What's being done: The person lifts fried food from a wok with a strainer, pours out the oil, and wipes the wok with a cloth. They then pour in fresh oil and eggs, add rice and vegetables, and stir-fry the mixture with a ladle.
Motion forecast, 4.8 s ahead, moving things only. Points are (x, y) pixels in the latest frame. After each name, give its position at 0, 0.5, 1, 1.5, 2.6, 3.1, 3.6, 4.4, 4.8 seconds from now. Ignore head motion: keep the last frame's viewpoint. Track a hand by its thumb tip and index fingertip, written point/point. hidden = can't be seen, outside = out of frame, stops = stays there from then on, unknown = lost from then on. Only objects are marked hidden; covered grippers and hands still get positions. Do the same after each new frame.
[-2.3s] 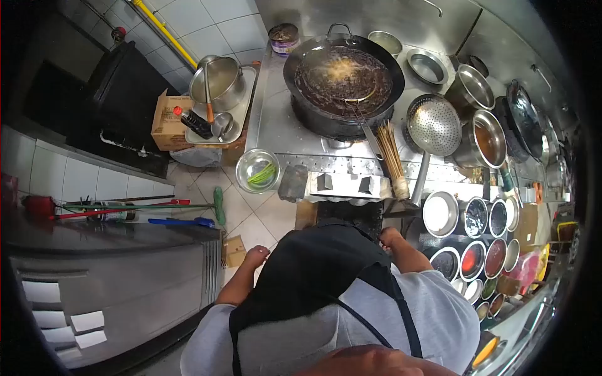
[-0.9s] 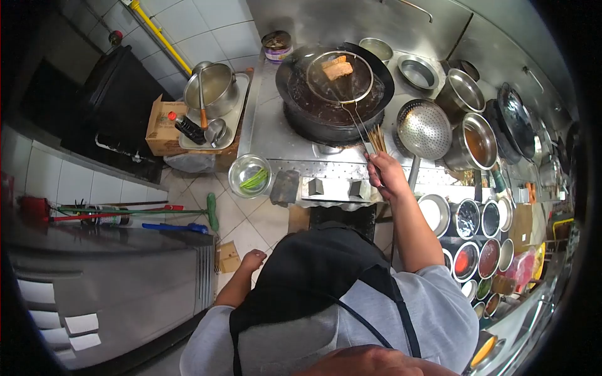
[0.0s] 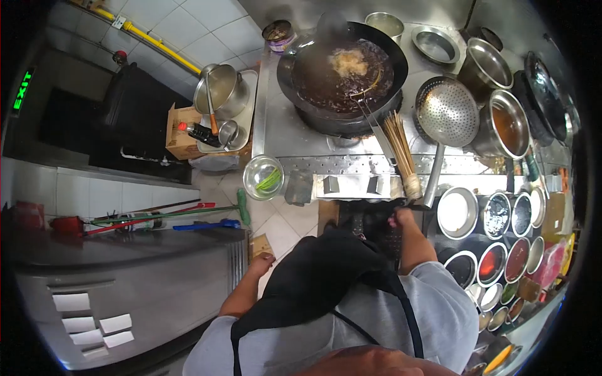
left hand: (275, 258)/(272, 257) (274, 263)/(273, 262) (278, 262)/(277, 260) (274, 265)/(271, 263) (277, 268)/(274, 265) (281, 256)/(279, 254) (277, 245)/(275, 242) (265, 257)/(266, 259) (269, 248)/(269, 246)
right hand: (395, 209)/(392, 210) (415, 200)/(409, 198) (416, 202)/(412, 199) (413, 198)/(408, 197) (394, 223)/(397, 224) (379, 241)/(383, 235) (384, 256)/(387, 258) (371, 245)/(374, 241) (376, 256)/(380, 253)

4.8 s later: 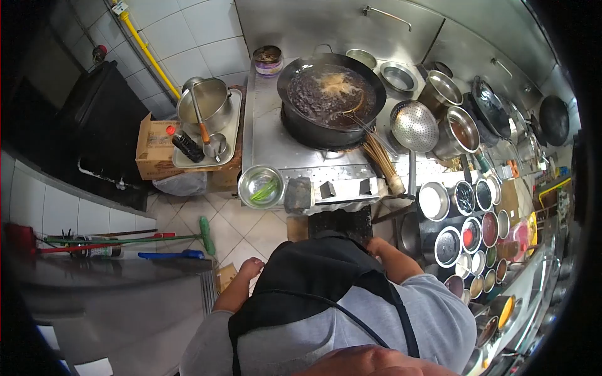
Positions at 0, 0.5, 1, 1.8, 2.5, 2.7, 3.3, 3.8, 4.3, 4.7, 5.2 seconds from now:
long steel ladle with wooden handle: (197, 110) (197, 110) (197, 110) (196, 108) (321, 83) (392, 105) (384, 116) (388, 112) (447, 92) (463, 104) (459, 98)
left hand: (263, 264)/(261, 264) (263, 267)/(260, 264) (262, 266)/(261, 266) (204, 130)/(193, 131) (351, 181)/(351, 176) (325, 208)/(326, 203) (303, 290)/(298, 289) (286, 267)/(282, 267) (297, 254)/(296, 256) (291, 262)/(289, 265) (298, 259)/(294, 262)
right hand: (367, 257)/(368, 254) (370, 254)/(369, 252) (371, 252)/(367, 247) (389, 276)/(392, 274) (337, 149)/(335, 144) (394, 159)/(395, 153) (400, 140)/(398, 138) (408, 116)/(397, 119) (462, 100)/(451, 99) (463, 117)/(462, 121) (467, 120)/(466, 123)

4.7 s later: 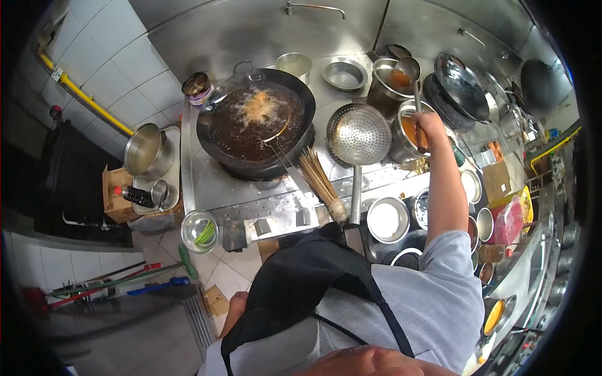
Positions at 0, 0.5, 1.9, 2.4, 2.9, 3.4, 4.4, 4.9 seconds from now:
long steel ladle with wooden handle: (417, 100) (400, 102) (262, 136) (361, 96) (417, 89) (427, 92) (297, 133) (310, 133)
left hand: (247, 292)/(247, 294) (249, 292)/(247, 294) (249, 299)/(248, 299) (253, 290)/(253, 291) (257, 296)/(256, 300) (257, 299)/(255, 303) (257, 306)/(257, 303) (255, 299)/(254, 298)
right hand: (415, 118)/(415, 122) (410, 134)/(410, 137) (267, 144)/(261, 152) (373, 100)/(361, 107) (419, 96)/(419, 103) (427, 122)/(431, 116) (301, 159)/(305, 160) (327, 144)/(316, 150)

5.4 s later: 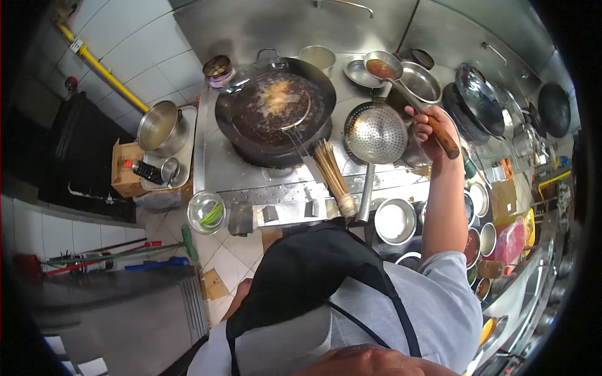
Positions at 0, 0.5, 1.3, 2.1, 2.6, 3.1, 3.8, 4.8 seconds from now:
long steel ladle with wooden handle: (412, 100) (446, 98) (411, 100) (258, 128) (256, 136) (362, 110) (452, 99) (295, 109)
right hand: (426, 106)/(411, 109) (445, 108)/(443, 113) (407, 126)/(401, 119) (256, 154)/(261, 158) (258, 146)/(251, 152) (370, 114)/(357, 121) (448, 111)/(448, 120) (300, 153)/(294, 140)

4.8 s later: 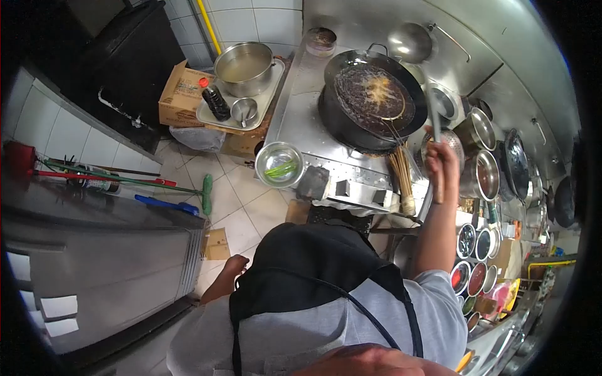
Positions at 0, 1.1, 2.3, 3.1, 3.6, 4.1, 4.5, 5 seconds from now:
long steel ladle with wooden handle: (434, 108) (311, 142) stops
left hand: (249, 260)/(246, 262) (236, 252)/(235, 254) (271, 265)/(269, 263) (273, 249)/(270, 250) (266, 251)/(263, 252) (256, 259)/(254, 260) (259, 269)/(251, 269) (265, 266)/(257, 265)
right hand: (437, 142)/(429, 131) (346, 252)/(346, 250) (420, 170)/(420, 170) (423, 180)/(420, 179) (418, 171)/(417, 172) (373, 233)/(369, 236) (384, 222)/(382, 223) (378, 226)/(382, 223)

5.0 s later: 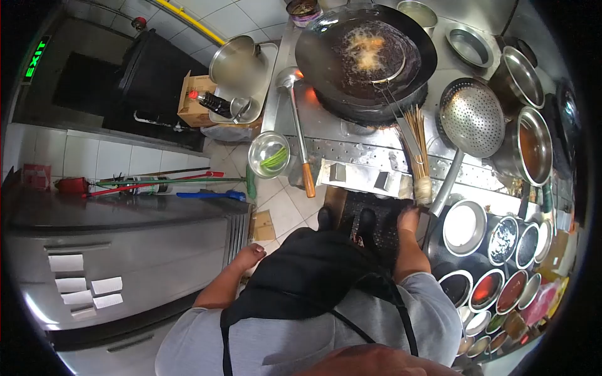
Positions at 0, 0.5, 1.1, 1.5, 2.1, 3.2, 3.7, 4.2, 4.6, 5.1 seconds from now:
wire mesh strainer: (381, 82) (381, 82) (381, 82) (381, 82) (378, 81) (389, 74) (373, 55) (409, 56) (377, 82) (386, 85)
small steel bowl of green vegetables: (270, 154) (270, 154) (263, 158) (265, 172) (260, 173) (265, 162) (266, 161) (244, 213) (249, 220) (252, 213)
golden fried food pieces: (366, 50) (366, 50) (366, 50) (366, 50) (365, 52) (359, 47) (339, 50) (328, 58) (328, 58) (343, 58)
left hand: (265, 253)/(261, 251) (263, 206)/(268, 207) (249, 174)/(252, 175) (250, 187)/(254, 189) (251, 191)/(254, 191) (260, 180)/(263, 181) (260, 181)/(263, 182) (240, 232)/(242, 227) (245, 236)/(247, 234) (246, 230)/(247, 230)
right hand: (405, 209)/(411, 205) (388, 247)/(391, 245) (357, 230)/(364, 234) (444, 157)/(441, 156) (402, 132)/(395, 134) (415, 154)/(414, 144) (414, 126)/(417, 111) (441, 130)/(443, 121) (421, 131)/(424, 133) (423, 156)/(427, 144)

